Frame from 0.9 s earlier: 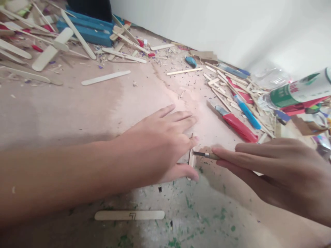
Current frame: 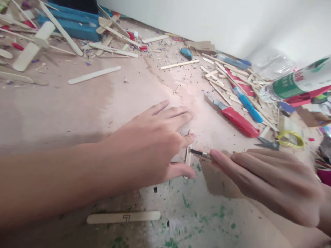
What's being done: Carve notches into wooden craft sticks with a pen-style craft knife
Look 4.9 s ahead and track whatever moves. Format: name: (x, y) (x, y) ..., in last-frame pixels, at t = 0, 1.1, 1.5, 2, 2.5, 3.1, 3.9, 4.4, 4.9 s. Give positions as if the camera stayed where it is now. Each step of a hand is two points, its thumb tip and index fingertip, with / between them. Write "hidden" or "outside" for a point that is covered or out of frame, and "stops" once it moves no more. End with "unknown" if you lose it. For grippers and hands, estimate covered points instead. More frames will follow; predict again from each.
pen-style craft knife: (208, 156) (212, 146) (205, 149) (209, 153) (213, 149) (220, 140) (214, 151) stops
notched wooden craft stick: (188, 156) (188, 156) (187, 156) (189, 157) (198, 141) (202, 148) (192, 154) (191, 153) (190, 153)
left hand: (196, 173)/(191, 138) (195, 174)/(195, 139) (195, 172)/(194, 139) (204, 169)/(190, 141) (180, 138)/(182, 148) (193, 147)/(192, 156) (190, 159)/(204, 141) (193, 157)/(204, 140) (194, 164)/(196, 140)
right hand: (234, 173)/(213, 152) (220, 149)/(206, 145) (210, 155)/(203, 146) (214, 156)/(206, 148) (217, 152)/(213, 146) (228, 143)/(218, 139) (222, 151)/(213, 149) (215, 154)/(212, 146) (214, 150)/(214, 145)

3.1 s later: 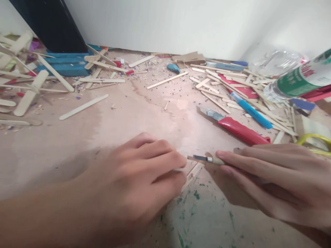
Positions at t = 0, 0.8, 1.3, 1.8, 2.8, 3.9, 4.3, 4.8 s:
pen-style craft knife: (215, 161) (209, 174) (208, 173) (210, 173) (210, 170) (202, 171) (201, 170) (212, 175)
notched wooden craft stick: (192, 174) (187, 178) (184, 178) (183, 178) (186, 170) (185, 170) (183, 169) (186, 176)
left hand: (179, 176)/(183, 183) (184, 184)/(199, 161) (184, 184)/(198, 160) (187, 192)/(190, 160) (164, 157)/(163, 175) (164, 152)/(157, 176) (166, 151)/(157, 176) (170, 165)/(167, 183)
right hand: (224, 164)/(213, 161) (218, 174)/(207, 172) (214, 176)/(207, 168) (212, 172)/(209, 167) (218, 171)/(211, 167) (208, 172)/(201, 169) (208, 171)/(201, 168) (244, 183)/(215, 174)

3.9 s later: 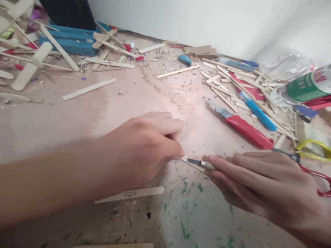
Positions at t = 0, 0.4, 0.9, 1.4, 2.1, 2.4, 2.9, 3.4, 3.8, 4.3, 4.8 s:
pen-style craft knife: (208, 165) (208, 164) (220, 170) (214, 178) (222, 182) (215, 167) (222, 180) (220, 182) (217, 185) stops
notched wooden craft stick: (193, 163) (192, 162) (194, 169) (192, 173) (191, 172) (189, 175) (198, 182) (199, 183) (199, 184) stops
left hand: (173, 144)/(164, 167) (175, 143)/(163, 167) (179, 156)/(173, 174) (180, 161)/(172, 178) (182, 169)/(171, 176) (186, 190)/(171, 199) (183, 166)/(177, 175) (181, 170)/(175, 181) (182, 171)/(171, 185) (180, 171)/(170, 187) (183, 172)/(168, 186)
right hand: (214, 167)/(209, 163) (214, 166)/(208, 162) (252, 179)/(223, 169) (259, 195)/(217, 174) (250, 189)/(219, 179) (234, 176)/(215, 166) (242, 185)/(221, 178) (244, 188)/(220, 179) (247, 205)/(219, 183) (233, 193)/(209, 180) (237, 207)/(213, 179)

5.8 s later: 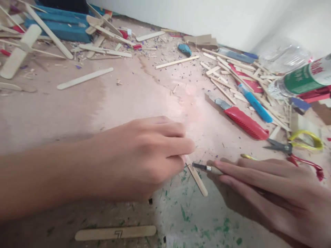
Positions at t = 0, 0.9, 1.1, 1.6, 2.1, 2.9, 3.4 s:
pen-style craft knife: (214, 170) (213, 169) (211, 169) (213, 167) (210, 166) stops
notched wooden craft stick: (194, 173) (195, 174) (194, 174) (194, 174) (191, 172) (186, 172) (186, 173)
left hand: (179, 159)/(168, 171) (178, 160)/(170, 172) (180, 159)/(170, 173) (182, 161)/(171, 172) (207, 187)/(192, 146) (194, 186)/(190, 150) (191, 190)/(189, 151)
right hand: (225, 175)/(208, 166) (220, 177)/(205, 163) (223, 175)/(208, 165) (226, 172)/(209, 165) (217, 182)/(206, 162) (224, 176)/(205, 167) (217, 172)/(203, 162)

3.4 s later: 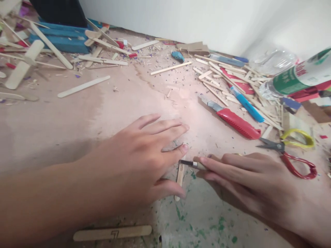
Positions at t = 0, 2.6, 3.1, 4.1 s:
pen-style craft knife: (200, 166) hidden (203, 172) (203, 176)

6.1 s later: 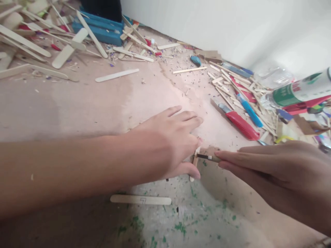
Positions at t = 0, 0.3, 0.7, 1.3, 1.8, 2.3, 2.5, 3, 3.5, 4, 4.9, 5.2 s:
pen-style craft knife: (215, 159) (214, 158) (216, 159) (215, 162) (218, 163) (217, 159) (222, 149) (216, 140) (219, 128) (211, 147) (203, 146) (202, 146)
notched wooden craft stick: (195, 161) (195, 161) (196, 160) (196, 160) (196, 161) (195, 161) (194, 161) (201, 141) (194, 145) stops
left hand: (199, 174)/(193, 146) (200, 172)/(195, 145) (199, 173)/(195, 144) (199, 173)/(198, 142) (198, 174)/(199, 143) (197, 174)/(199, 142) (198, 176)/(201, 143) (209, 148)/(196, 154) (180, 134)/(177, 140) (179, 140)/(178, 150) (172, 141)/(167, 155) (182, 139)/(176, 153)
right hand: (227, 164)/(213, 166) (231, 159)/(210, 157) (226, 161)/(210, 155) (222, 164)/(209, 167) (225, 166)/(211, 169) (231, 160)/(211, 157) (229, 152)/(217, 149) (219, 143)/(218, 137) (226, 129)/(215, 128) (218, 148)/(206, 148) (211, 149)/(199, 147) (210, 150)/(199, 145)

